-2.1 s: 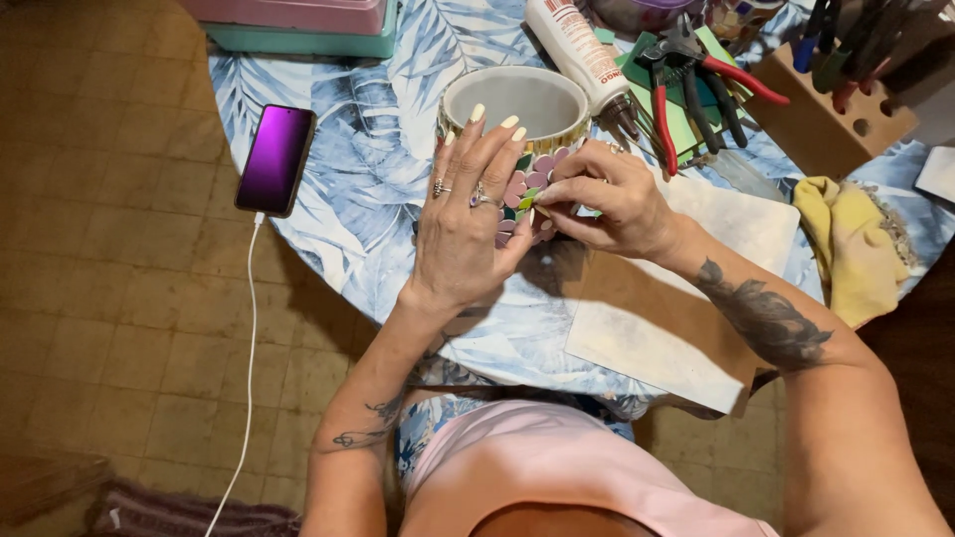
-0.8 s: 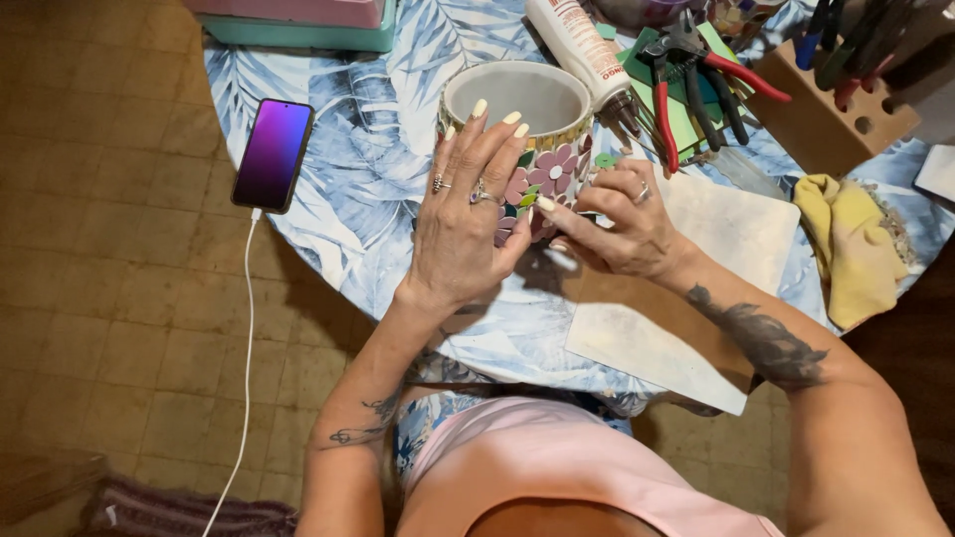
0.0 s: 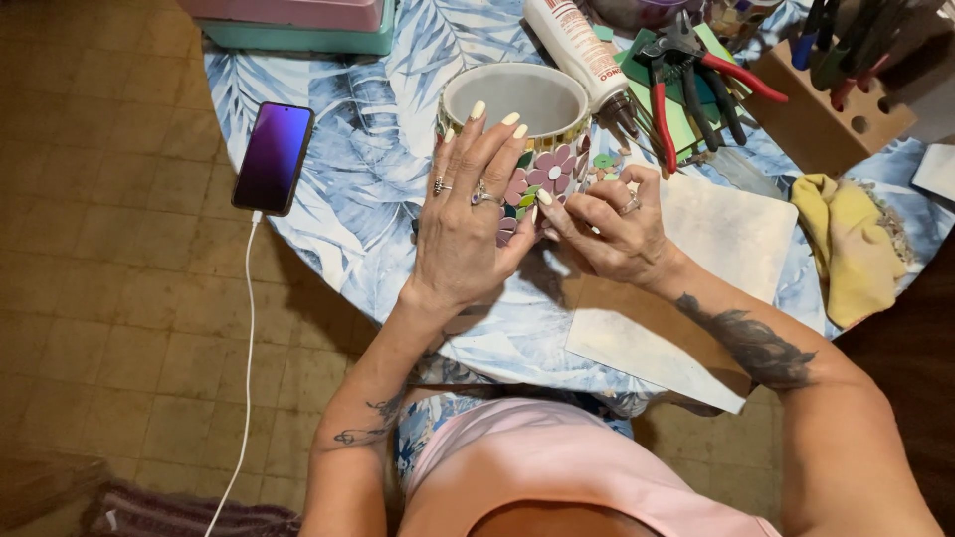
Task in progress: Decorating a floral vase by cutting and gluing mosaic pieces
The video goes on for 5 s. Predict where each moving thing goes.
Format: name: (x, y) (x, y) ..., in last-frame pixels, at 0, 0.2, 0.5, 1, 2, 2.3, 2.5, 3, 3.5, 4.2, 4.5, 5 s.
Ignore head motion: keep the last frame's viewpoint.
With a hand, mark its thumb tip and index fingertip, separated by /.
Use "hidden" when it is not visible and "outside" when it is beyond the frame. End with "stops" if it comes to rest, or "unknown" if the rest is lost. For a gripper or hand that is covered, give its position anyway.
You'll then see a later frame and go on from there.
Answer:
left hand: (530, 206)/(523, 137) (527, 205)/(523, 137) (528, 212)/(524, 133) (527, 210)/(524, 134) (529, 206)/(524, 134) (529, 207)/(523, 135) (528, 210)/(525, 134) (523, 207)/(535, 130) stops
right hand: (547, 227)/(548, 205) (550, 213)/(545, 200) (551, 206)/(552, 194) (543, 206)/(550, 199) (555, 208)/(553, 205) (554, 213)/(553, 208) (549, 229)/(543, 210) (539, 233)/(538, 205) (559, 206)/(569, 194) (548, 198)/(563, 198) (554, 200)/(562, 198) (547, 203)/(572, 186)

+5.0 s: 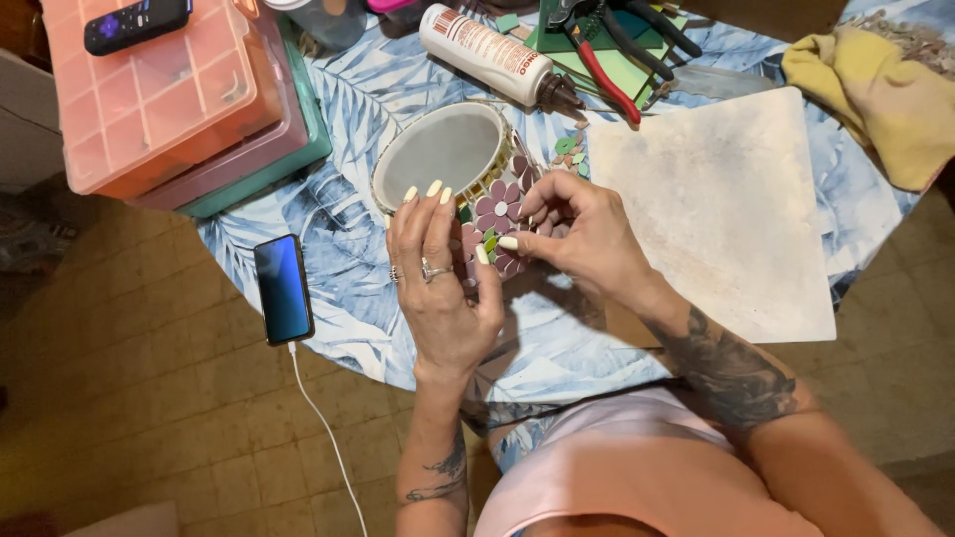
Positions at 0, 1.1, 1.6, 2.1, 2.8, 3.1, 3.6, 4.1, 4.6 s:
left hand: (479, 249)/(449, 196) (454, 239)/(444, 195) (456, 216)/(458, 195) (456, 218)/(459, 197) (453, 207)/(460, 196) (450, 213)/(455, 187) (451, 219)/(446, 184) (421, 215)/(410, 171) (311, 292)/(285, 229)
right hand: (507, 240)/(524, 212) (505, 241)/(531, 224) (524, 291)/(507, 242) (542, 247)/(520, 224) (506, 255)/(518, 239) (504, 248)/(516, 240) (506, 243)/(516, 241) (510, 244)/(518, 242) (529, 239)/(537, 230)

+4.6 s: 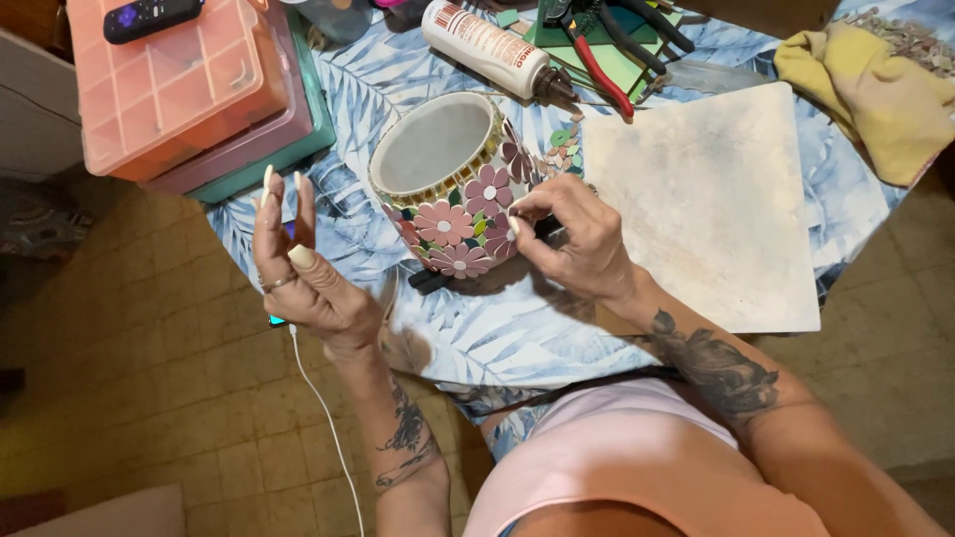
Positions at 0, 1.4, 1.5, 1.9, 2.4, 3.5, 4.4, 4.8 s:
small dark green leaf-shaped mosaic piece: hidden (483, 227) (480, 227) hidden hidden hidden (452, 200) (452, 199)
left hand: (296, 253)/(274, 196) (372, 236)/(370, 204) (373, 235)/(369, 202) (413, 228)/(379, 192) (426, 226)/(386, 194) (424, 224)/(390, 195) (439, 216)/(403, 184) (442, 214)/(405, 187)
right hand: (510, 217)/(517, 208) (481, 225)/(493, 222) (479, 225)/(490, 223) (435, 217)/(441, 203) (439, 208)/(444, 199) (443, 208)/(449, 201) (461, 197)/(463, 190) (455, 196)/(462, 191)

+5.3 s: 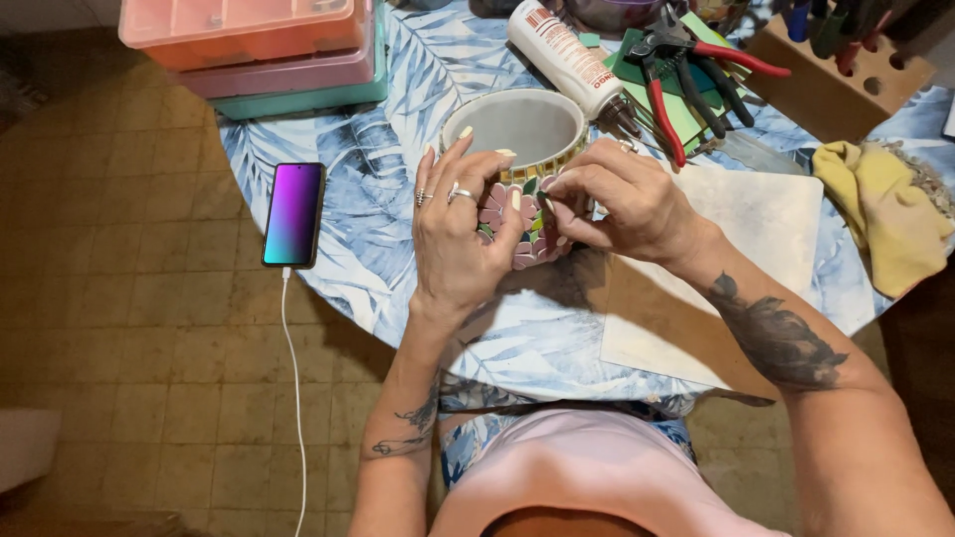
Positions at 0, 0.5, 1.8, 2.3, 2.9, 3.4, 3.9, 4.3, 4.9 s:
small dark green leaf-shaped mosaic piece: (543, 195) hidden (541, 189) (538, 195) (535, 197) (548, 225) (543, 201) (546, 250) (546, 263)
left hand: (517, 198)/(509, 165) (512, 199)/(507, 163) (525, 207)/(511, 167) (526, 208)/(511, 166) (524, 210)/(510, 164) (501, 259)/(489, 224) (512, 254)/(512, 224) (522, 283)/(532, 246) (522, 287)/(541, 255)
right hand: (549, 195)/(557, 192) (546, 195)/(552, 195) (561, 201)/(551, 191) (546, 196)/(544, 197) (540, 195)/(544, 194) (556, 220)/(564, 218) (546, 204)/(560, 204) (545, 250)/(565, 249) (544, 265)/(558, 247)

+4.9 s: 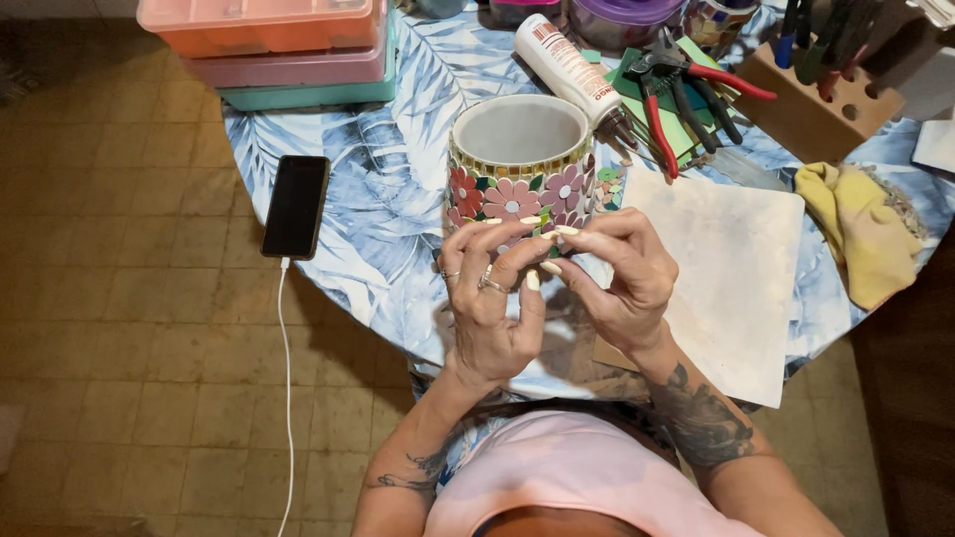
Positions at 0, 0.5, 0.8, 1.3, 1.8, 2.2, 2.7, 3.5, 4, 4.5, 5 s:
small dark green leaf-shaped mosaic piece: (554, 252) (557, 210) (541, 191) (543, 191) (544, 191) (543, 194) (545, 206) stops
left hand: (530, 274)/(550, 242) (503, 253)/(521, 203) (490, 208)/(500, 162) (490, 205)/(502, 165) (492, 206)/(502, 166) (492, 206)/(502, 166) (492, 207)/(501, 164) (499, 205)/(505, 165) (500, 205)/(508, 166) (473, 202)/(469, 187) (469, 234)/(472, 252)
right hand: (551, 254)/(566, 236) (554, 214)/(566, 198) (531, 197)/(549, 183) (528, 196)/(548, 180) (529, 195)/(550, 178) (528, 192)/(558, 187) (549, 194)/(560, 185) (552, 189)/(563, 177) (541, 244)/(537, 195) (634, 249)/(645, 238) (621, 236)/(627, 223)

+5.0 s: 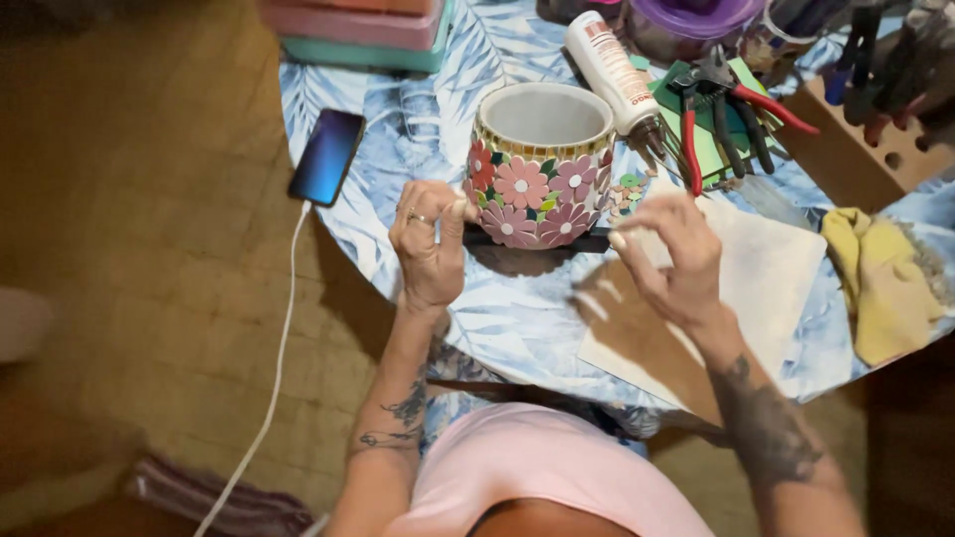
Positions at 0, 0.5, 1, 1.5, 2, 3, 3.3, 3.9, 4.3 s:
left hand: (466, 197)/(466, 216) (519, 175)/(527, 137) (518, 176)/(526, 140) (516, 183)/(510, 127) (499, 293)/(495, 251) (600, 310)/(621, 280) (595, 294)/(612, 277) (587, 316)/(590, 314) (588, 300)/(617, 294)
right hand: (618, 233)/(626, 222) (559, 183)/(563, 148) (557, 181)/(563, 155) (586, 173)/(596, 121) (623, 321)/(634, 340) (657, 193)/(656, 188) (637, 196)/(641, 185) (650, 198)/(652, 181) (636, 209)/(634, 199)

